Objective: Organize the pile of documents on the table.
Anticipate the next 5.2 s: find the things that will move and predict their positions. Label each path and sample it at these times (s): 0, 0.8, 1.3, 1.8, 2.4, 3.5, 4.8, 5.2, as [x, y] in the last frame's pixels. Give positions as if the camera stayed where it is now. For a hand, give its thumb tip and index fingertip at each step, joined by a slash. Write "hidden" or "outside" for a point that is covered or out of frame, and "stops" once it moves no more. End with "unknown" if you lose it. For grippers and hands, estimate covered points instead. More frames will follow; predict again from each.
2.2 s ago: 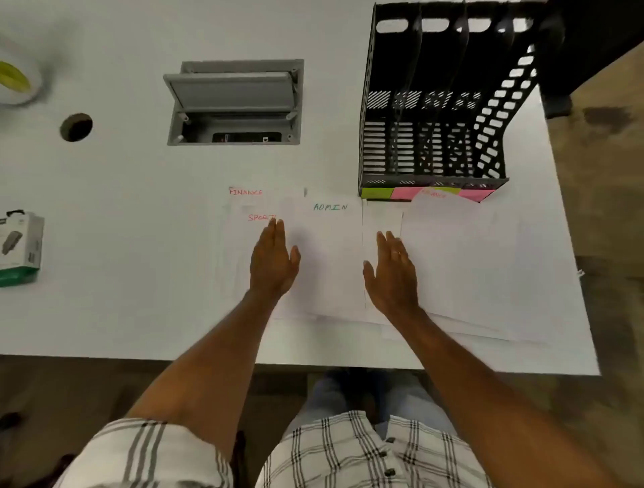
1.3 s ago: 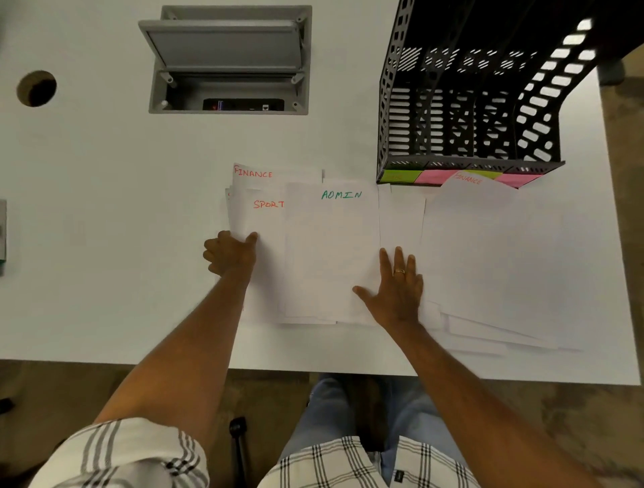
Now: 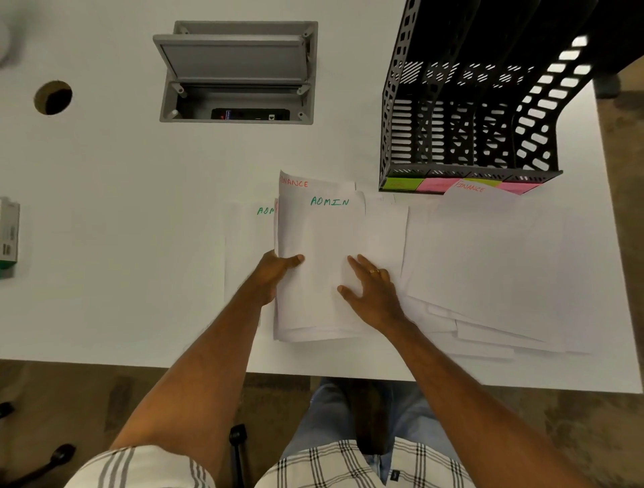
stack of labeled white papers: [324, 262] [333, 252] [340, 276] [345, 222] [356, 259] [336, 284] [349, 271] [332, 263]
white sheet labeled ADMIN: [322, 262] [317, 247] [340, 278] [341, 233] hidden [336, 292] [348, 276] [325, 267]
left hand: [307, 257]/[300, 257] [291, 255]/[300, 250] [318, 269]/[320, 272] [313, 242]/[313, 221] [318, 267]/[322, 251] [283, 260]/[286, 270] [327, 269]/[327, 265] [323, 262]/[327, 257]
right hand: [341, 286]/[353, 259] [394, 232]/[392, 228] [372, 253]/[376, 254] [370, 246]/[397, 211] [393, 263]/[394, 240] [373, 278]/[380, 270] [418, 293]/[452, 276] [418, 301]/[449, 276]

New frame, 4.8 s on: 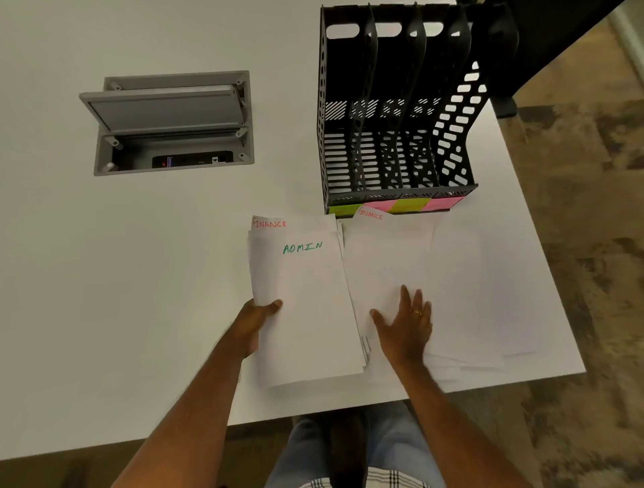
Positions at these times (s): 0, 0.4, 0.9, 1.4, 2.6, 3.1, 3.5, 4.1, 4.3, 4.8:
stack of labeled white papers: [305, 302] [284, 297] [320, 292] [356, 286] [349, 297] [344, 295] [366, 297] [377, 306] [372, 297] [371, 298]
white sheet labeled ADMIN: [305, 307] [279, 302] [315, 296] [350, 291] [349, 301] [344, 299] [356, 300] [371, 308] [368, 301] [368, 302]
right hand: [375, 312]/[403, 291] [376, 321]/[402, 291] [371, 323]/[396, 291] [410, 310]/[405, 302] [401, 310]/[402, 301] [477, 284]/[514, 292] [440, 294]/[458, 293] [412, 306]/[416, 301] [431, 299]/[430, 297] [432, 303]/[431, 308]

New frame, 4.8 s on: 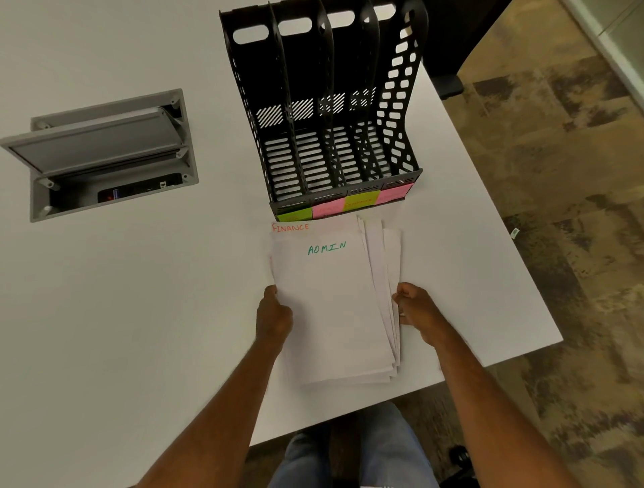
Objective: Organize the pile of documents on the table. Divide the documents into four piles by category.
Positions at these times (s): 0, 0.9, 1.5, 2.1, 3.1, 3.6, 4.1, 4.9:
stack of labeled white papers: [335, 302] [369, 235] [382, 248] [380, 256] [376, 240] [375, 232] [352, 305] [360, 310]
white sheet labeled ADMIN: [332, 307] [371, 264] [374, 266] hidden hidden [375, 235] [355, 303] [460, 284]
left hand: [275, 311]/[277, 292] [320, 251]/[317, 226] [334, 278]/[331, 246] [336, 258]/[339, 253] unknown
right hand: [398, 297]/[397, 302] [413, 257]/[426, 276] [408, 274]/[419, 249] [408, 272]/[410, 254] unknown

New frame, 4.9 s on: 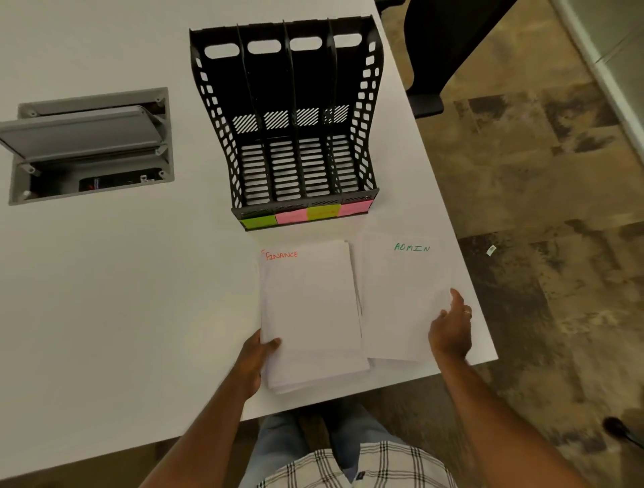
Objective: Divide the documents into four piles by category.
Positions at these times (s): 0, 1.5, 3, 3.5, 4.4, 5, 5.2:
stack of labeled white papers: [312, 315] [237, 325] [187, 332] [177, 338] [153, 335] [145, 332] [128, 327]
white sheet labeled FINANCE: [312, 313] [258, 312] [322, 306] stops
white sheet labeled HR: hidden hidden [89, 351] [50, 367] [28, 360] [107, 342] [105, 357]
white sheet labeled HR: hidden hidden hidden hidden hidden [31, 363] [17, 355]
white sheet labeled SPORTS: hidden hidden hidden hidden [113, 339] [100, 340] [70, 339]
left hand: [283, 342]/[278, 330] [200, 352]/[203, 344] [144, 361]/[151, 356] [139, 366]/[149, 362] [110, 359]/[121, 357] [106, 367]/[109, 362] [92, 371]/[95, 365]
right hand: [446, 315]/[456, 292] [291, 324]/[289, 329] [231, 334]/[248, 319] [222, 339]/[232, 343] [221, 335]/[220, 341] [262, 334]/[269, 316] [256, 347]/[261, 317]

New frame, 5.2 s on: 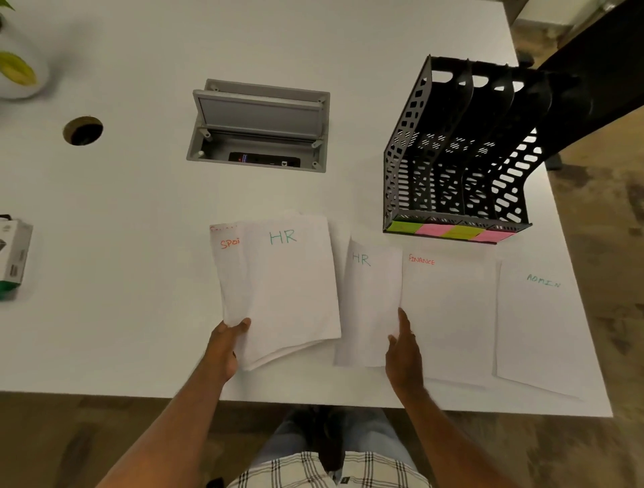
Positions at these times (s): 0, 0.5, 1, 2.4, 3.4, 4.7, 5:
stack of labeled white papers: [280, 290] [302, 301] [296, 308] [235, 306] [207, 274] [268, 293] [303, 299]
white sheet labeled HR: [370, 304] [404, 303] [404, 303] hidden hidden hidden hidden
white sheet labeled HR: [292, 284] [333, 308] [340, 313] [300, 297] stops
white sheet labeled SPORTS: [233, 287] [251, 296] [262, 304] [247, 305] [322, 270] [228, 284] [228, 284]
white sheet labeled FINANCE: hidden hidden hidden hidden [231, 263] [371, 286] [435, 309]
white sheet labeled SPORTS: hidden hidden hidden hidden [182, 268] [282, 292] [304, 298]
left hand: [250, 320]/[243, 316] [269, 332]/[261, 328] [265, 336]/[263, 331] [199, 319]/[203, 318] [156, 305]/[164, 302] [226, 307]/[230, 301] [261, 315]/[264, 310]
right hand: [391, 340]/[401, 313] [379, 342]/[385, 324] [378, 320]/[380, 325] [279, 317]/[283, 321] [348, 313]/[348, 308] [392, 318]/[391, 327] [471, 338]/[473, 345]

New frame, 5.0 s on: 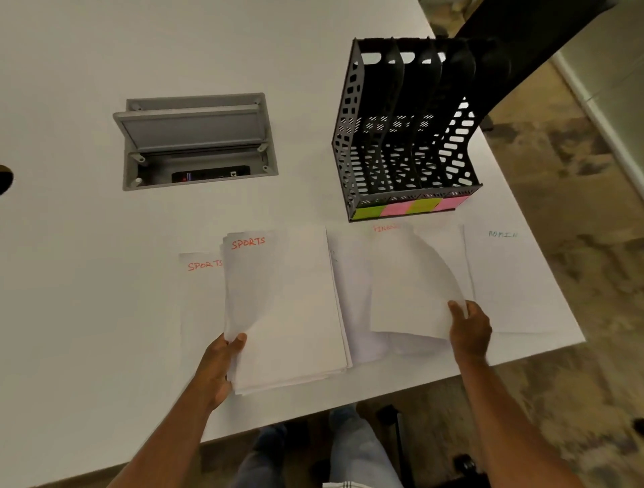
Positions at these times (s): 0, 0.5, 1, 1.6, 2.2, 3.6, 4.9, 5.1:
stack of labeled white papers: [286, 308] [321, 307] [292, 315] [147, 298] [241, 312] [388, 284] [220, 316] [229, 320]
white sheet labeled FINANCE: [415, 284] [430, 281] stops
white sheet labeled SPORTS: [286, 306] [308, 308] [304, 301] [280, 288] [204, 309] [204, 309] hidden hidden
white sheet labeled ADMIN: hidden hidden hidden [153, 293] [256, 307] [506, 276] stops
white sheet labeled HR: hidden hidden hidden hidden hidden [397, 279] [323, 291] [323, 291]
left hand: [247, 336]/[248, 330] [287, 334]/[285, 331] [252, 345]/[254, 343] [122, 353]/[140, 344] [202, 341]/[210, 336] [357, 307]/[356, 302] [175, 349]/[177, 344] [188, 350]/[192, 344]
right hand: [454, 304]/[457, 309] [381, 302]/[389, 298] [343, 310]/[352, 328] [291, 312]/[296, 307] [283, 318]/[298, 320] [448, 277]/[453, 272] [337, 300]/[350, 292] [261, 325]/[282, 311]

